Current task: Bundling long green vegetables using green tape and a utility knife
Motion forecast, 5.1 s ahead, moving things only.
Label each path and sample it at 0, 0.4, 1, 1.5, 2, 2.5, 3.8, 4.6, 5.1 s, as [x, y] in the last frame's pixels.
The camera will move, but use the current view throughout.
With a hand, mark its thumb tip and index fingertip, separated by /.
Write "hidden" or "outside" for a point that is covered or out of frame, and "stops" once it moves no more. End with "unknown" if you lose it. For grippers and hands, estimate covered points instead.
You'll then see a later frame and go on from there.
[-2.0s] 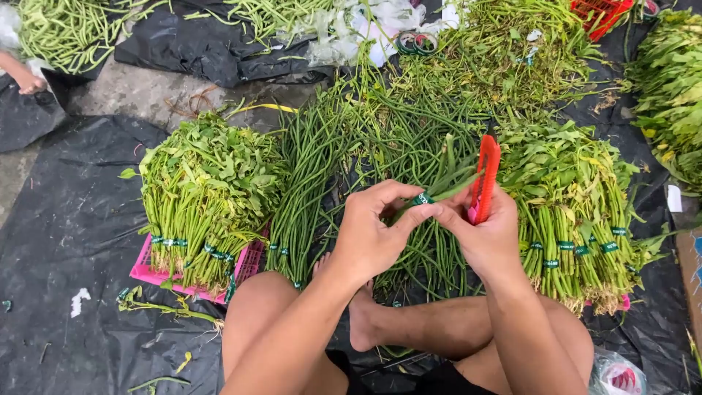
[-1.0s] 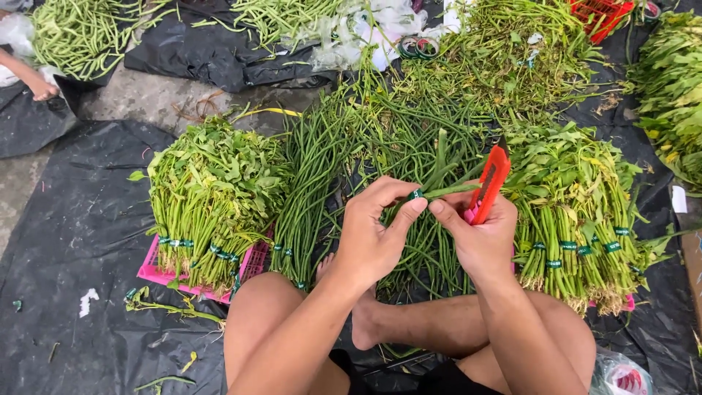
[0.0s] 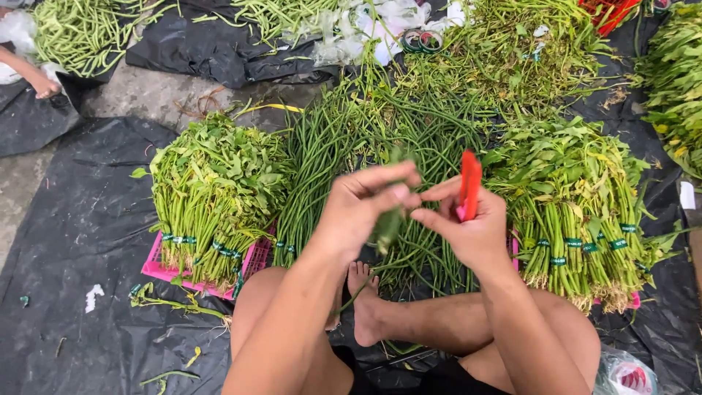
red utility knife: [469, 185] [478, 176] [506, 147] [495, 173] [465, 184] [425, 241] [430, 187] [426, 198] [442, 194]
taped bundle of long beans: [393, 208] [315, 121] [286, 158] [244, 98] [288, 197] hidden hidden hidden hidden
bunch of loose long beans: hidden hidden hidden hidden hidden hidden [403, 197] [380, 178] [355, 173]
left hand: [404, 188]/[408, 164] [322, 145]/[327, 133] [274, 148]/[281, 142] [243, 115]/[248, 117] [272, 238]/[266, 239] [381, 177]/[370, 167] [367, 205]/[356, 217] [347, 126]/[360, 124] [286, 119]/[296, 114]
right hand: [416, 214]/[430, 202] [431, 198]/[444, 192] [461, 163]/[467, 167] [467, 180]/[471, 186] [445, 193]/[449, 197] [423, 251]/[424, 255] [411, 197]/[424, 205] [403, 214]/[421, 223] [424, 215]/[441, 219]

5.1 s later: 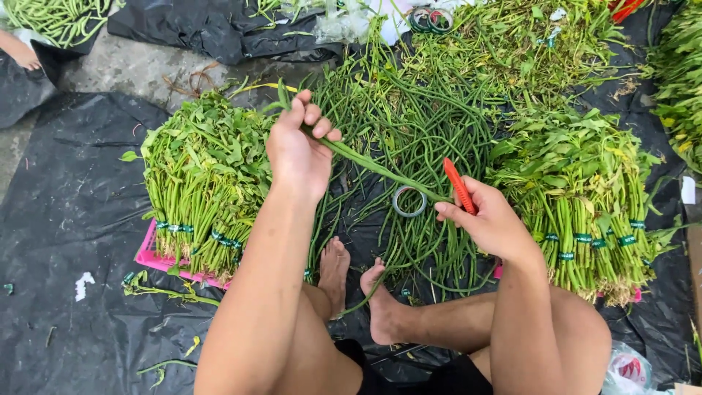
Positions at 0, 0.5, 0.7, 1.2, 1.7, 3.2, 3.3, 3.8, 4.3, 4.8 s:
red utility knife: [460, 187] [462, 185] [463, 181] [460, 193] [460, 195] [492, 199] [499, 199] [508, 195] [517, 199] [513, 187]
bunch of loose long beans: [367, 163] [346, 169] [359, 134] [405, 158] [410, 169] [424, 176] [425, 176] [447, 179] [449, 184] [468, 200]
left hand: [291, 101]/[303, 96] [266, 94]/[290, 95] [346, 113]/[374, 120] [391, 121]/[420, 129] [394, 128]/[422, 136] [408, 137]/[428, 132] [413, 139]/[429, 134] [441, 172]/[455, 188] [440, 169]/[454, 194] [449, 202]/[450, 225]
right hand: [439, 209]/[458, 214] [445, 206]/[463, 211] [425, 199]/[453, 210] [419, 202]/[446, 216] [418, 203]/[442, 217] [435, 204]/[465, 223] [444, 200]/[473, 221] [451, 193]/[480, 216] [460, 195]/[483, 211] [448, 214]/[474, 179]

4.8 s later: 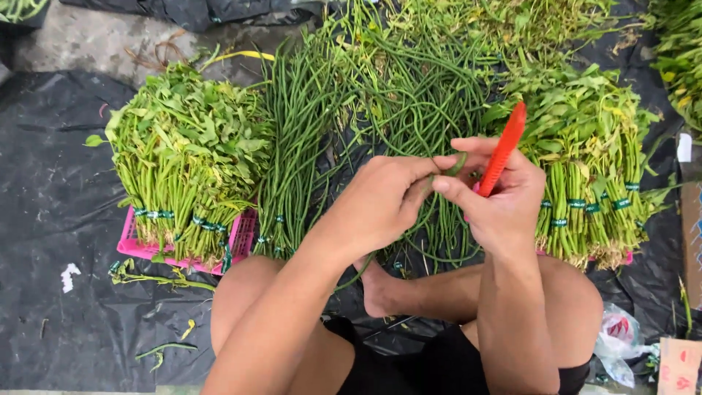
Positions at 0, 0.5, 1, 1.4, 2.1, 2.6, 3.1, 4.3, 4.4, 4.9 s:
red utility knife: [501, 151] [499, 134] [400, 225] [400, 225] [474, 159] [473, 194] [473, 179] [441, 192] [435, 196] [535, 171]
bunch of loose long beans: [452, 168] [428, 163] [281, 100] [286, 102] [303, 103] [344, 111] [339, 85] [365, 131] [361, 130] [416, 127]
left hand: [431, 173]/[433, 198] [407, 182]/[408, 189] [303, 95]/[298, 132] [315, 97]/[307, 132] [326, 96]/[335, 119] [366, 100]/[367, 125] [349, 78]/[375, 91] [350, 99]/[392, 126] [341, 95]/[378, 125] [419, 129]/[423, 171]
right hand: [432, 184]/[459, 144] [462, 141]/[459, 134] [406, 245]/[406, 241] [402, 231]/[406, 234] [411, 156]/[451, 184] [408, 184]/[446, 214] [404, 189]/[439, 207] [400, 219]/[407, 212] [400, 221]/[406, 215] [479, 186]/[482, 128]

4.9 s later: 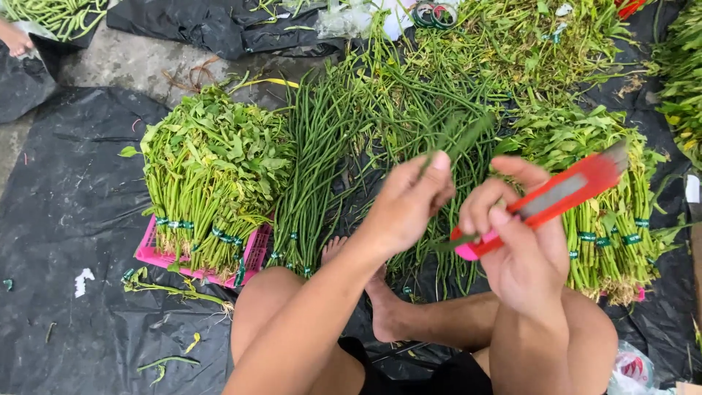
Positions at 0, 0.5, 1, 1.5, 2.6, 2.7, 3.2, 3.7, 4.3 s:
red utility knife: [545, 201] [596, 142] [511, 154] [425, 223] [424, 234] [426, 232] [485, 171] [480, 166] [463, 197]
bunch of loose long beans: [437, 156] [448, 171] [438, 158] [291, 112] [323, 116] [324, 117] [392, 151] [443, 199] [423, 156]
left hand: [440, 158]/[441, 196] [445, 163]/[449, 195] [430, 153]/[439, 178] [288, 99]/[302, 130] [330, 106]/[337, 139] [334, 106]/[343, 139] [429, 173]/[402, 160] [457, 230]/[462, 212] [467, 178]/[444, 182]
right hand: [494, 212]/[497, 160] [547, 143]/[552, 111] [469, 163]/[472, 166] [420, 223]/[414, 233] [413, 225]/[413, 223] [415, 227]/[412, 224] [465, 168]/[462, 161] [466, 166]/[448, 158] [432, 196]/[443, 220]

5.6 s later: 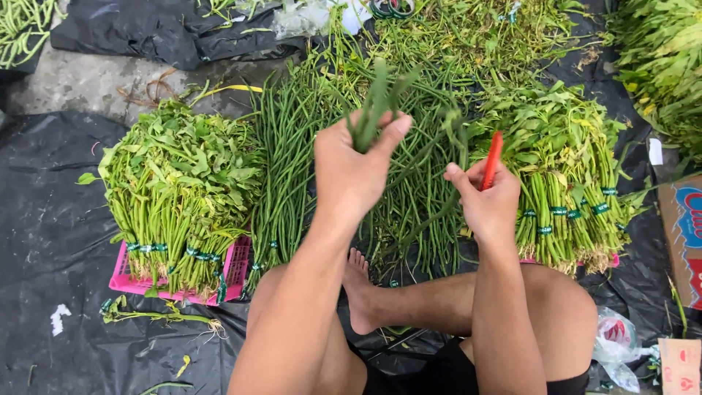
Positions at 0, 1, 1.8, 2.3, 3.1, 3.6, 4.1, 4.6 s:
red utility knife: [491, 160] [505, 157] [510, 183] [507, 188] [506, 193] [515, 192] stops
bunch of loose long beans: [367, 126] [353, 125] [408, 135] [416, 141] [433, 158] stops
left hand: [403, 121]/[398, 121] [384, 116]/[383, 118] [422, 126]/[440, 121] [425, 134]/[451, 125] [430, 137]/[450, 133] [433, 142]/[453, 138] [434, 145]/[435, 147] [430, 150]/[433, 146]
right hand: [455, 168]/[471, 178] [494, 164]/[501, 163] [476, 179]/[479, 174] [470, 185]/[474, 181] [458, 193]/[471, 189] [467, 189]/[478, 186] stops

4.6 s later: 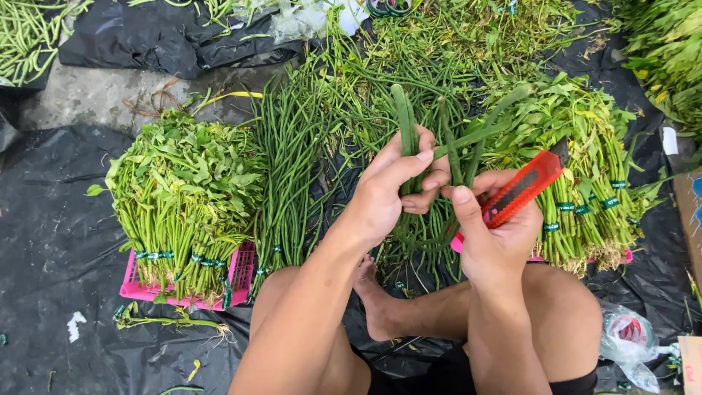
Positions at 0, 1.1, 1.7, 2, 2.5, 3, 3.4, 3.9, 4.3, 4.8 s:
red utility knife: [517, 192] [512, 207] [487, 197] [505, 192] [479, 193] [485, 170] [421, 181] [388, 180] [395, 156] [423, 148]
bunch of loose long beans: [433, 162] [426, 175] [423, 158] [418, 185] [441, 208] [398, 182] [275, 165] [246, 170] [257, 172] [284, 166]
roll of green tape: [374, 166] [374, 166] [374, 166] [374, 166] [374, 166] [374, 166] [374, 166] [369, 162] [349, 156] [336, 175]
left hand: [425, 153]/[427, 149] [414, 175]/[463, 153] [433, 148]/[445, 174] [452, 196]/[467, 174] [440, 244]/[420, 246] [404, 201]/[392, 200] [310, 169]/[299, 174] [283, 179]/[260, 192] [292, 180]/[282, 170] [313, 162]/[297, 193]
right hand: [463, 189]/[477, 189] [444, 203]/[461, 207] [435, 190]/[440, 186] [466, 197]/[458, 180] [429, 204]/[429, 185] [458, 165]/[445, 149] [412, 172]/[401, 173] [382, 178]/[375, 170] [388, 146]/[378, 142] [399, 156]/[389, 144]

